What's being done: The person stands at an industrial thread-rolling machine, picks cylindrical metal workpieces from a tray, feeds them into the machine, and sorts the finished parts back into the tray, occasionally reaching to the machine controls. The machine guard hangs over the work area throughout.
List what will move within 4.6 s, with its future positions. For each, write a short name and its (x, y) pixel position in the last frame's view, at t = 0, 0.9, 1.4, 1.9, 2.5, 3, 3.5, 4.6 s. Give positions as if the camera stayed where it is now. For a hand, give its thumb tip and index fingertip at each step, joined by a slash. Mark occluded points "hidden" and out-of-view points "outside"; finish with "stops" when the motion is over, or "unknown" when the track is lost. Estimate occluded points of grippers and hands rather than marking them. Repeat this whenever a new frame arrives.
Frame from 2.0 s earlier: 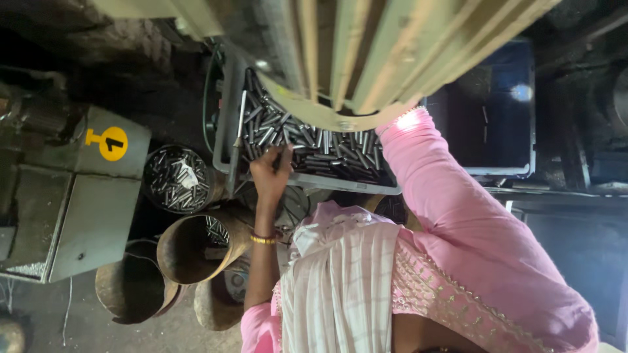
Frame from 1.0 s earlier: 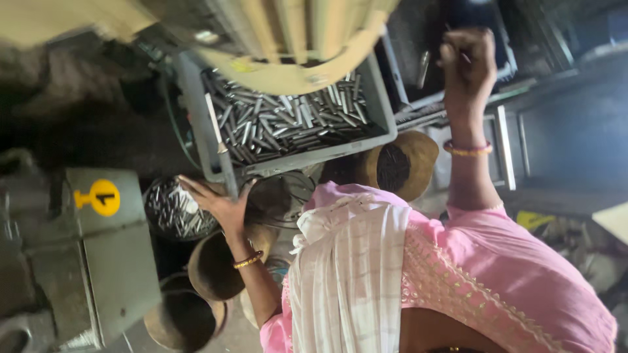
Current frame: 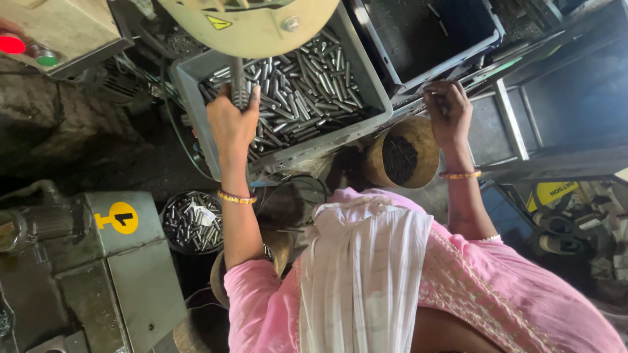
metal file with dark handle: (237, 67) (217, 115) (210, 145) stops
left hand: (259, 87)/(243, 93) (254, 152)/(225, 148) (232, 211)/(181, 204) (283, 133)/(271, 128) (273, 124)/(263, 129) (271, 124)/(263, 135) stops
right hand: (428, 95)/(431, 90) (309, 79)/(305, 67) (253, 44)/(244, 27) (286, 55)/(266, 36) (299, 24)/(275, 27) (312, 29)/(286, 24) (290, 19)/outside outside

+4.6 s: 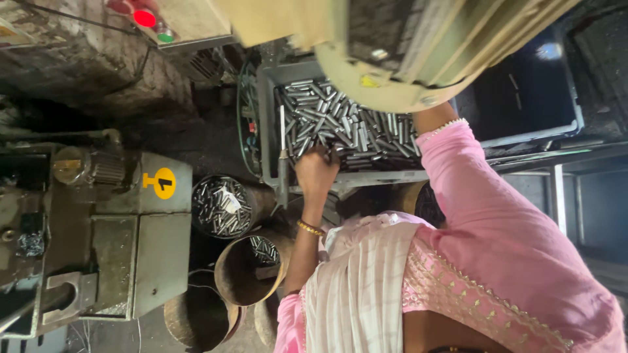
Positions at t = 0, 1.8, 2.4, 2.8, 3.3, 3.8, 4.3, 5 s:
left hand: (335, 147)/(324, 156) (400, 11)/(385, 16) outside outside (217, 74)/(212, 69) (160, 23)/(149, 17) (346, 151)/(340, 147) (330, 142)/(322, 143)
right hand: (387, 27)/(389, 8) (354, 7)/outside (347, 15)/outside (393, 47)/(387, 30) (370, 159)/(371, 152) (377, 152)/(382, 147) (375, 156)/(380, 151) (371, 158)/(378, 155)

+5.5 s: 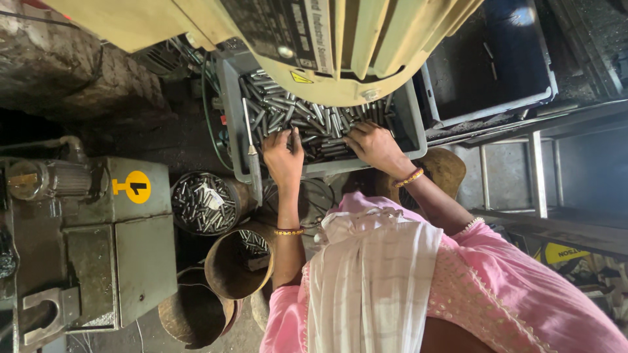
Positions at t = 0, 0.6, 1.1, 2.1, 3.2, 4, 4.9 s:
left hand: (296, 130)/(289, 132) (297, 130)/(292, 132) (297, 130)/(292, 132) (347, 14)/(332, 8) (286, 149)/(276, 144) (306, 128)/(301, 138) (317, 118)/(310, 128)
right hand: (346, 142)/(354, 139) (348, 140)/(354, 138) (349, 145)/(353, 139) (322, 4)/(320, 3) outside (332, 4)/outside outside

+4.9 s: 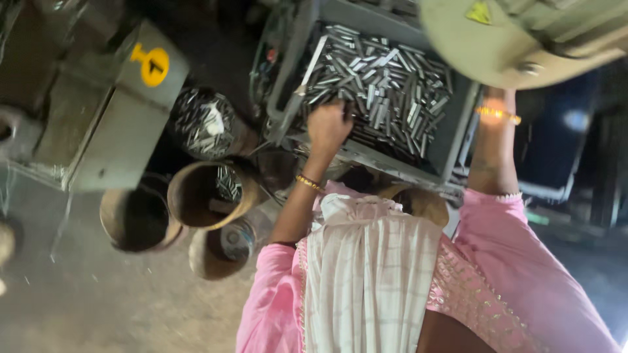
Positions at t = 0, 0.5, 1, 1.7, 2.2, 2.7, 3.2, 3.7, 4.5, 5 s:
left hand: (354, 104)/(341, 110) (342, 114)/(329, 116) (341, 111)/(326, 116) (343, 112)/(328, 118) (345, 112)/(331, 118) (342, 109)/(330, 117) (331, 111)/(318, 122) (319, 121)/(310, 117) (316, 124)/(308, 114) outside
right hand: (526, 30)/outside (499, 154)/(505, 152) (399, 120)/(407, 102) (401, 114)/(405, 90) (415, 64)/(430, 33) (412, 27)/outside (424, 16)/outside outside outside outside

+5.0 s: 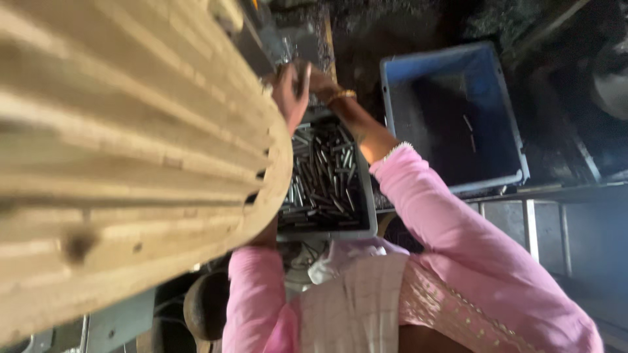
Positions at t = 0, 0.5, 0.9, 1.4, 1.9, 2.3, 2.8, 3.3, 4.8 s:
left hand: (309, 62)/(295, 52) outside (298, 27)/(284, 17) (194, 154)/(200, 162) (96, 91)/(89, 86) (193, 190)/(194, 191) (279, 195)/(273, 192) stops
right hand: (267, 74)/(263, 63) (269, 59)/(267, 32) (299, 108)/(288, 84) (323, 214)/(324, 200) (322, 214)/(332, 206) (319, 213)/(330, 207) (316, 212)/(330, 211) (316, 212)/(327, 211) (316, 208)/(326, 204)

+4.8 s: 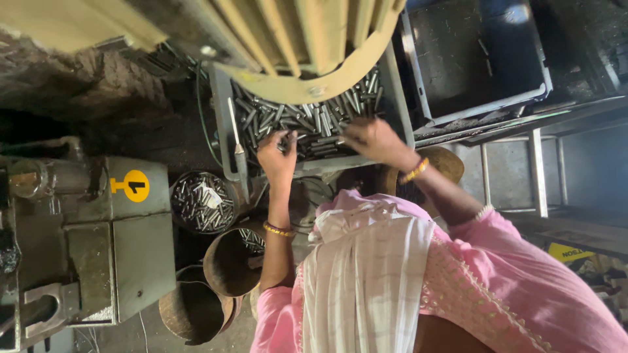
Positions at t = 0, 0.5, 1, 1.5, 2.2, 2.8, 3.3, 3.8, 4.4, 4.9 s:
left hand: (296, 133)/(288, 131) outside outside (296, 154)/(291, 145) (299, 131)/(291, 136) (304, 124)/(299, 132) (307, 129)/(301, 135) (308, 127)/(304, 134) (310, 126)/(304, 135) (309, 132)/(301, 140)
right hand: (342, 140)/(351, 136) (320, 13)/(316, 6) outside outside outside outside (334, 9)/outside (335, 1)/outside (314, 2)/outside (408, 30)/(413, 18)

